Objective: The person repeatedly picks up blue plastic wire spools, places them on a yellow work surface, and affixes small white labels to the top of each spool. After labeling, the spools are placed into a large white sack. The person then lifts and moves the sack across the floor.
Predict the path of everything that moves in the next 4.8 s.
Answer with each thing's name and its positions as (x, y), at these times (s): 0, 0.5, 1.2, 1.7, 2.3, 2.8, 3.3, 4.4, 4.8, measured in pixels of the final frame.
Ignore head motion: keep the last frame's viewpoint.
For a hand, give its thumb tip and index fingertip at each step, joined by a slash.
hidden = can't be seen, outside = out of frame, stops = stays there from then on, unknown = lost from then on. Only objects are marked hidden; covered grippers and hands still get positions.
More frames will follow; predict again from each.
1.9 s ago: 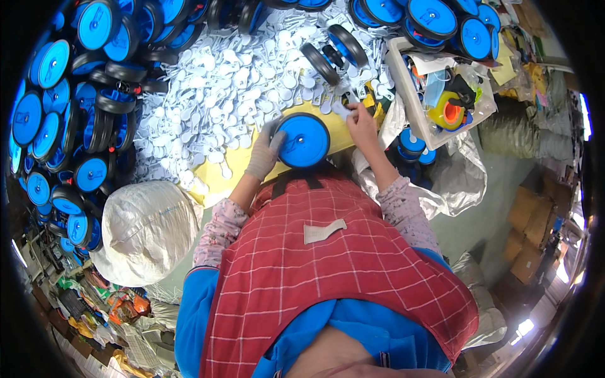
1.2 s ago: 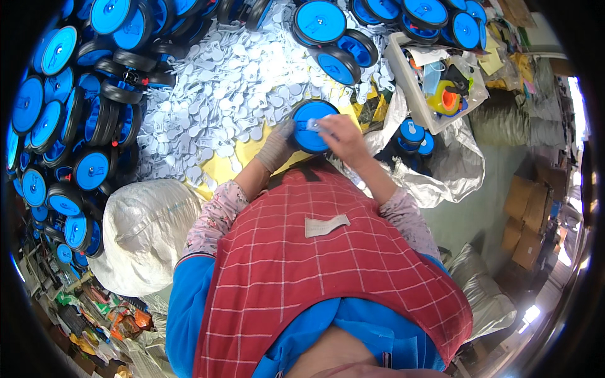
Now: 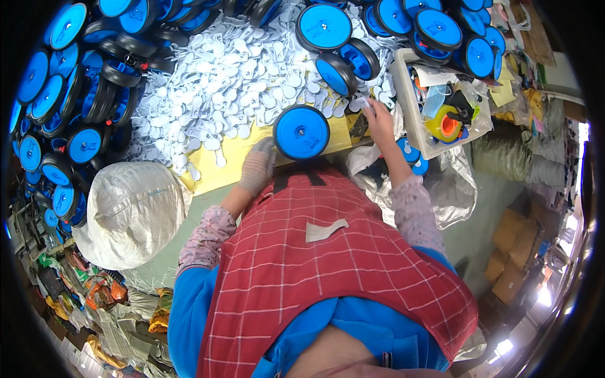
blue double wheel with black rims: (302, 133) (312, 123) (314, 139) (354, 152) (399, 169) stops
blue double wheel with black rims: (347, 66) (347, 66) (347, 66) (360, 66) (307, 142) (306, 140) (302, 142) (308, 135) (302, 135)
small white plastic tab: (359, 104) (321, 129) (308, 141) (351, 154) (400, 172) stops
small white plastic tab: hidden hidden hidden hidden (345, 128) (349, 120) (300, 139) hidden hidden
small white plastic tab: hidden hidden hidden hidden hidden hidden hidden (353, 117) (300, 131)
left hand: (278, 155)/(278, 141) (289, 121)/(293, 120) (304, 145)/(301, 126) (344, 85)/(355, 70) (315, 110)/(313, 99) (285, 130)/(296, 132) (293, 139)/(290, 128) (285, 130)/(294, 124) (291, 129)/(296, 122)
right hand: (363, 112)/(363, 102) (323, 143)/(320, 129) (315, 136)/(321, 114) (386, 115)/(385, 111) (342, 131)/(351, 127) (344, 132)/(345, 121) (298, 145)/(306, 112) (350, 122)/(355, 111) (302, 144)/(302, 129)

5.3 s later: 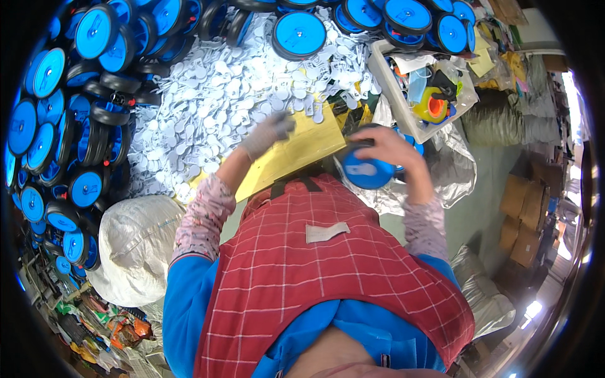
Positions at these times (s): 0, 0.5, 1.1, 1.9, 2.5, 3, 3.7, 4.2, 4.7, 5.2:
blue double wheel with black rims: (369, 161) (386, 160) (386, 160) (386, 160) (386, 160) (386, 160) (386, 160) (386, 160) (386, 160) hidden
blue double wheel with black rims: (299, 36) (305, 55) (297, 147) (296, 148) (294, 146) (298, 149) (300, 137) (297, 139) (306, 151) hidden
small white plastic tab: (362, 169) (378, 164) (393, 160) (393, 160) (393, 160) (393, 160) (393, 160) (393, 160) (393, 160) hidden
small white plastic tab: hidden (349, 101) (310, 138) (313, 133) (293, 146) (300, 154) hidden hidden hidden hidden
small white plastic tab: hidden hidden hidden hidden hidden hidden (333, 108) (293, 135) (304, 150) hidden
left hand: (292, 121)/(290, 112) (288, 69)/(283, 66) (277, 139)/(282, 133) (276, 134)/(287, 131) (283, 144)/(287, 134) (294, 161)/(287, 145) (279, 147)/(273, 136) (281, 130)/(288, 126) (295, 145)/(292, 136) (238, 30)/(223, 22)
right hand: (359, 158)/(354, 140) (353, 117)/(356, 113) (319, 139)/(314, 125) (318, 146)/(314, 132) (298, 158)/(296, 143) (316, 116)/(318, 114) (335, 118)/(338, 104) (303, 146)/(298, 137) (307, 149)/(306, 127) (388, 156)/(385, 155)

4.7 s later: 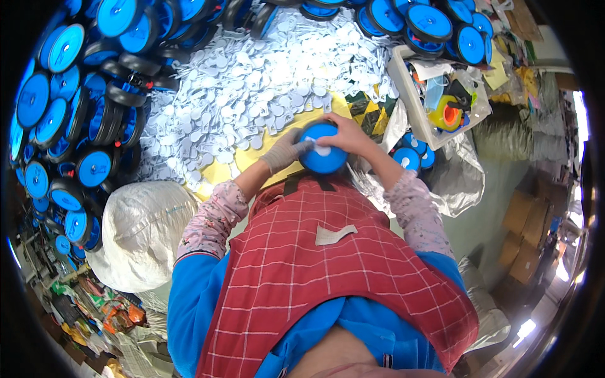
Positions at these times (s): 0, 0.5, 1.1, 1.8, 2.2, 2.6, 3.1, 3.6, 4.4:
blue double wheel with black rims: (250, 17) (245, 19) (310, 149) (316, 144) (313, 148) (311, 144) (313, 142) (306, 139) (303, 147)
small white plastic tab: hidden hidden (337, 109) (310, 144) (307, 143) (302, 143) (309, 140) hidden hidden
small white plastic tab: hidden hidden hidden hidden hidden hidden hidden (336, 105) (349, 122)
left hand: (311, 141)/(308, 133) (259, 24)/(244, 15) (289, 152)/(294, 143) (297, 133)/(302, 127) (301, 142)/(296, 135) (297, 143)/(294, 137) (302, 144)/(300, 137) (291, 171)/(294, 156) (286, 130)/(288, 132)
right hand: (323, 146)/(323, 125) (401, 159)/(398, 158) (338, 118)/(337, 105) (318, 156)/(315, 144) (307, 150)/(315, 117) (305, 149)/(301, 116) (307, 115)/(304, 109) (339, 113)/(337, 104) (350, 126)/(353, 111)

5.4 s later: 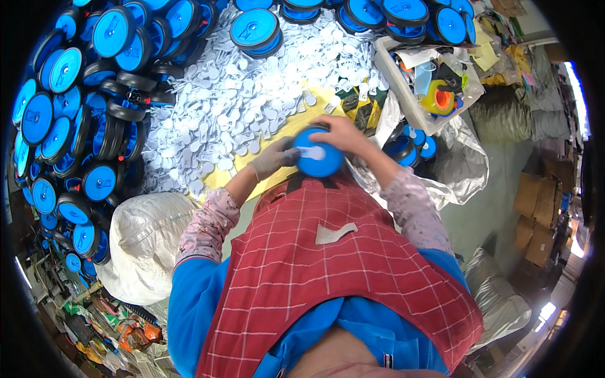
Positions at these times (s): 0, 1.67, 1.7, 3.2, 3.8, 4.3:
blue double wheel with black rims: (256, 33) (309, 141) (309, 140) (307, 141) (308, 142) (301, 146)
small white plastic tab: hidden hidden hidden (317, 101) (350, 104) (305, 144)
left hand: (296, 144)/(297, 136) (304, 137)/(303, 132) (304, 137)/(304, 133) (306, 167)/(307, 155) (323, 125)/(315, 120) (297, 143)/(294, 136)
right hand: (316, 143)/(315, 124) (313, 145)/(312, 128) (311, 142)/(312, 123) (324, 108)/(323, 100) (346, 112)/(350, 102) (304, 148)/(308, 123)

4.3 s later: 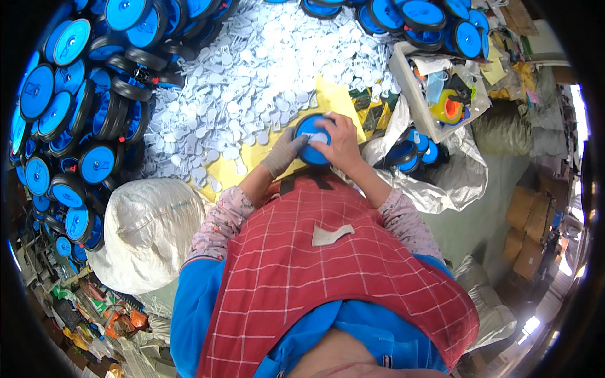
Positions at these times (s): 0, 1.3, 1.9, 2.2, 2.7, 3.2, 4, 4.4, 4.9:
blue double wheel with black rims: (322, 6) outside (329, 134) (324, 136) (320, 134) (336, 125) (336, 127) (333, 128) (344, 138)
small white plastic tab: hidden hidden (355, 115) (336, 126) (313, 133) hidden hidden hidden hidden
small white plastic tab: hidden hidden hidden hidden hidden hidden (373, 107) (329, 126) (329, 137)
left hand: (307, 136)/(304, 130) (318, 12)/(309, 7) (327, 102)/(320, 96) (301, 131)/(300, 127) (307, 133)/(304, 128) (320, 158)/(326, 151) (312, 117)/(308, 116) (318, 121)/(322, 119) (328, 135)/(325, 125)
right hand: (314, 142)/(321, 118) (371, 104)/(364, 99) (358, 125)/(360, 107) (344, 138)/(343, 121) (314, 136)/(319, 107) (374, 84)/(370, 76) (362, 117)/(368, 103) (331, 136)/(330, 127) (338, 132)/(341, 112)

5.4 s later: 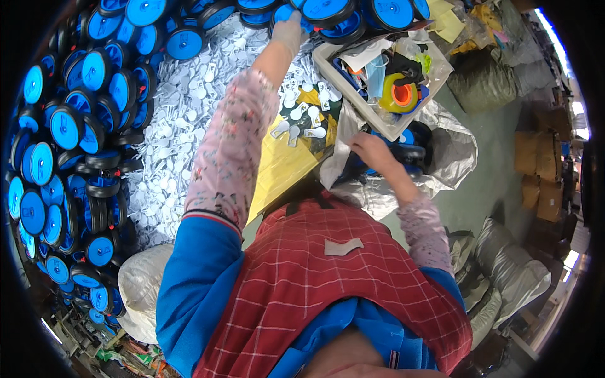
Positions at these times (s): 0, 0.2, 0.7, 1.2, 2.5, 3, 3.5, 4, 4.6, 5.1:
blue double wheel with black rims: (332, 13) (333, 13) (272, 139) (270, 180) (271, 172) (267, 173) (262, 177) (293, 185) hidden hidden
blue double wheel with black rims: (389, 11) (389, 11) (389, 11) (389, 11) (389, 11) (389, 11) (389, 11) (389, 11) (362, 56) (267, 179)
small white plastic tab: hidden hidden hidden hidden (321, 122) (294, 144) (263, 171) (292, 185) hidden hidden
left hand: (299, 18)/(302, 19) (304, 11)/(308, 14) (255, 149)/(259, 141) (256, 183)/(246, 175) (269, 197)/(270, 186) (272, 144)/(268, 139) (257, 170)/(261, 159) (276, 172)/(271, 156) (373, 74)/(362, 57) (251, 170)/(251, 167)
right hand: (353, 149)/(350, 143) (324, 127)/(310, 123) (304, 167)/(296, 157) (312, 152)/(312, 137) (322, 129)/(323, 116) (295, 155)/(294, 141) (268, 182)/(259, 171) (291, 177)/(291, 157) (352, 156)/(349, 151) (308, 127)/(298, 123)

